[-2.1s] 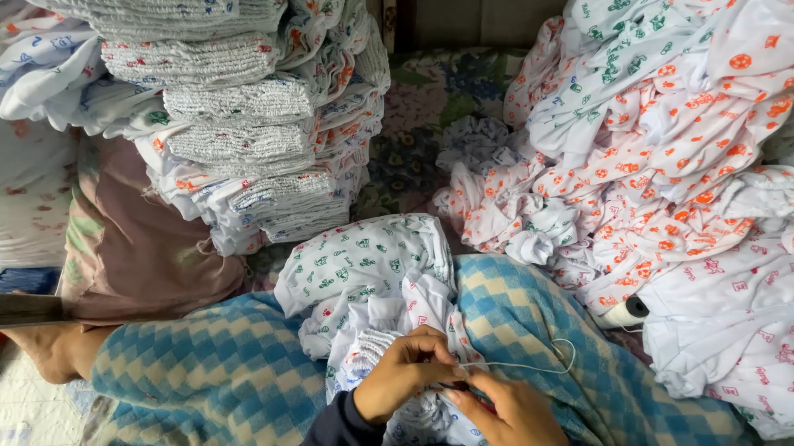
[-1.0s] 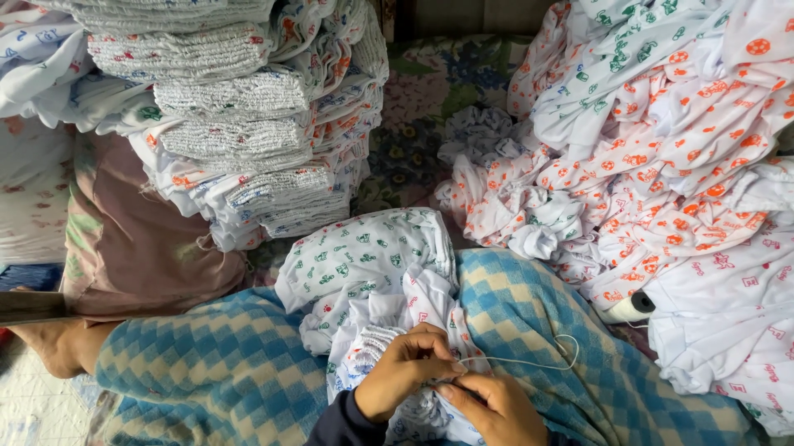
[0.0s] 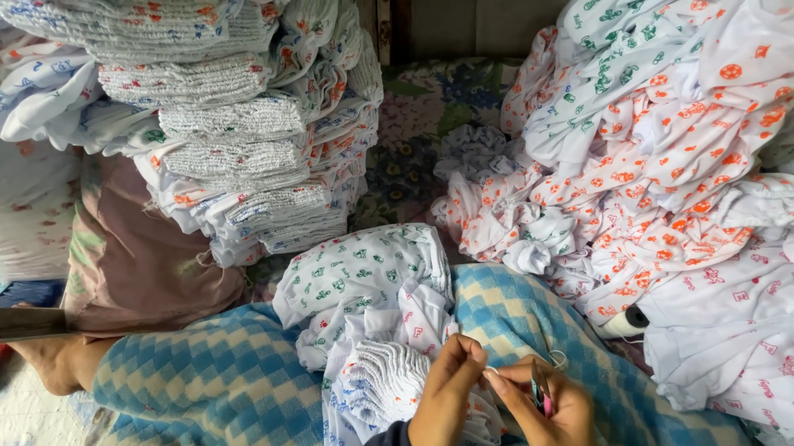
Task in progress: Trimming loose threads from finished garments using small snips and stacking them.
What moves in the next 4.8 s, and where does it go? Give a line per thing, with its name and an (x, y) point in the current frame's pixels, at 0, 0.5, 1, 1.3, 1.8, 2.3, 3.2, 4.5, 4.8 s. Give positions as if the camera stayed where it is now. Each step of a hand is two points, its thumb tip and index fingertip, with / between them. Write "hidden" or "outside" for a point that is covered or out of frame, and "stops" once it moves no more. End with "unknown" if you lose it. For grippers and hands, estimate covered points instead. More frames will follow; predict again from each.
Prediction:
pink and teal thread snips: (541, 391) (549, 406) (539, 406) (581, 392) (591, 389) (684, 387) hidden hidden hidden
bundle of white printed baby pants: (391, 378) (391, 378) (391, 378) (391, 378) (391, 378) (391, 378) (389, 367) (415, 339) (428, 350)
white thread strand: (521, 368) (528, 366) (538, 366) (534, 371) (536, 369) (560, 360) (589, 370) stops
left hand: (478, 356)/(483, 360) (509, 377)/(507, 384) (514, 384)/(517, 393) (518, 374)/(514, 382) (515, 368)/(511, 377) (511, 355)/(507, 356) (422, 409)/(440, 366) outside/(474, 408) (347, 299)/(375, 247)
right hand: (497, 388)/(495, 387) (521, 400)/(518, 393) (515, 411)/(509, 393) (529, 407)/(557, 411) (535, 397)/(562, 402) (624, 390)/(644, 384) (447, 427)/(454, 369) (454, 352)/(444, 267) (460, 351)/(413, 248)

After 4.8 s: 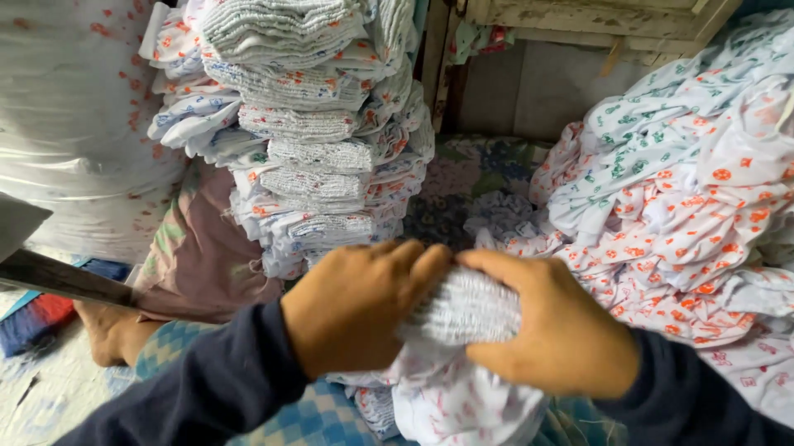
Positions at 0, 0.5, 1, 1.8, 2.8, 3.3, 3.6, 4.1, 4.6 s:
bundle of white printed baby pants: (462, 341) (423, 290) (406, 394) (411, 391) (407, 389) (410, 392) (409, 392) (407, 389) (402, 389)
left hand: (400, 298)/(429, 260) (357, 326)/(378, 289) outside (429, 389)/(437, 344) (459, 402)/(474, 376) (448, 413)/(467, 377) (446, 414)/(464, 378) (444, 408)/(464, 362) (441, 398)/(460, 361)
right hand: (485, 348)/(457, 266) (483, 346)/(437, 278) (460, 427)/(432, 393) (463, 388)/(466, 364) (477, 406)/(476, 398) (466, 388)/(472, 360) (465, 383)/(466, 364) (465, 390)/(466, 362) (468, 393)/(463, 358)

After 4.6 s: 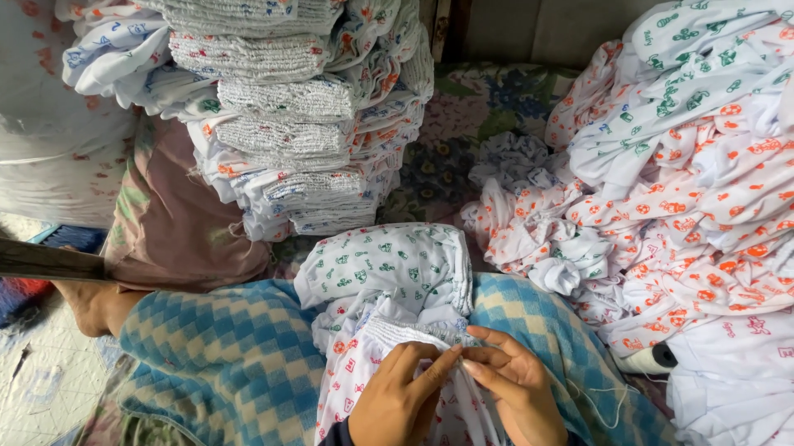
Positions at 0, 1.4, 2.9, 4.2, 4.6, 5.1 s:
bundle of white printed baby pants: (399, 369) (415, 369) (401, 374) (406, 370) (410, 368) (419, 379)
left hand: (441, 385)/(463, 347) (421, 397)/(446, 358) (426, 398)/(447, 355) (432, 376)/(456, 338) (433, 391)/(456, 340) (409, 414)/(441, 374)
right hand: (473, 370)/(468, 330) (469, 345)/(477, 324) (454, 390)/(462, 344) (450, 391)/(460, 351) (444, 393)/(463, 354) (452, 349)/(452, 342)

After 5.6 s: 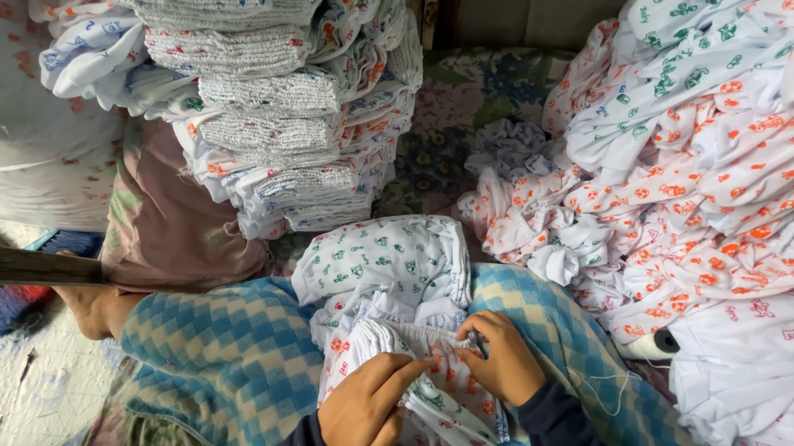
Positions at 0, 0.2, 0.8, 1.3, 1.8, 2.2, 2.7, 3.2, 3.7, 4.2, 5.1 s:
left hand: (399, 415)/(430, 364) (397, 417)/(429, 363) (406, 416)/(436, 356) (405, 405)/(438, 350) (386, 423)/(424, 374) (391, 420)/(425, 366) (404, 416)/(429, 353) (409, 400)/(434, 342) (401, 413)/(433, 354) (393, 425)/(420, 376) (406, 417)/(433, 356)
right hand: (461, 354)/(462, 342) (465, 353)/(465, 345) (446, 380)/(446, 339) (481, 349)/(450, 324) (452, 346)/(451, 340) (460, 354)/(466, 341) (443, 363)/(442, 357) (439, 374)/(434, 374) (457, 368)/(428, 372) (447, 350)/(452, 340) (448, 377)/(442, 365)

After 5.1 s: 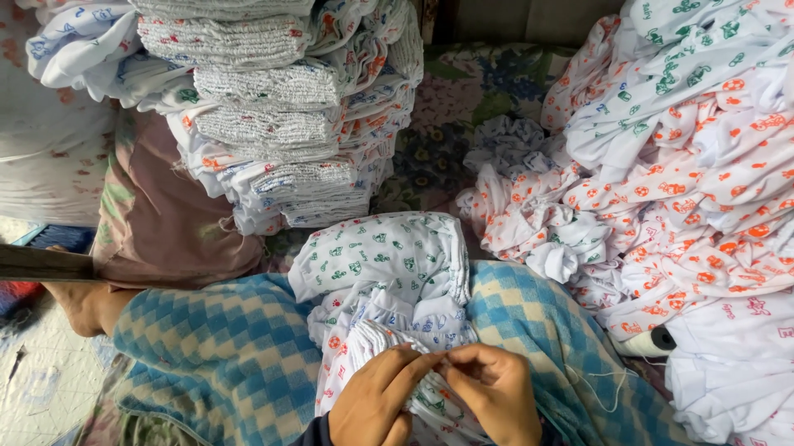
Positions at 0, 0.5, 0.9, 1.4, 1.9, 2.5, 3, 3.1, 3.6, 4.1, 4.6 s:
left hand: (408, 418)/(435, 357) (407, 413)/(433, 349) (407, 409)/(435, 340) (409, 426)/(437, 374) (381, 427)/(408, 367) (388, 420)/(421, 356) (407, 414)/(435, 348) (406, 412)/(434, 347) (401, 424)/(435, 363) (379, 426)/(408, 364) (391, 417)/(426, 351)
right hand: (449, 376)/(443, 365) (430, 388)/(428, 374) (432, 388)/(424, 377) (440, 322)/(427, 323) (455, 348)/(440, 336) (468, 349)/(466, 316) (441, 371)/(446, 317) (441, 372)/(446, 320) (472, 322)/(441, 320) (436, 343)/(423, 339) (466, 338)/(461, 320)

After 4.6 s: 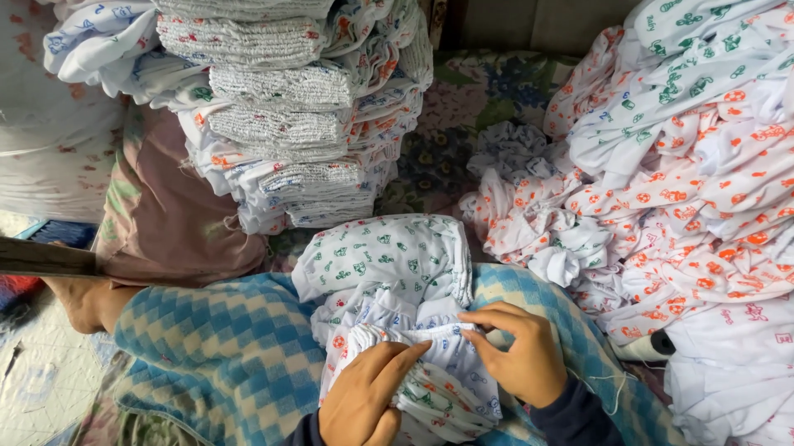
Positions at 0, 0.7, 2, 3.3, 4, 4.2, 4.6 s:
white thread strand: (604, 382) (604, 382) (604, 382) (588, 365) (648, 364) (608, 365) (536, 362)
left hand: (393, 414)/(429, 349) (406, 398)/(433, 331) (389, 412)/(428, 345) (404, 380)/(442, 325) (422, 384)/(445, 324) (430, 382)/(450, 322) (429, 380)/(444, 316)
right hand: (467, 338)/(463, 320) (459, 351)/(443, 315) (457, 335)/(450, 314) (575, 363)/(575, 363) (725, 333)/(727, 326) (518, 372)/(508, 359) (445, 409)/(441, 398)

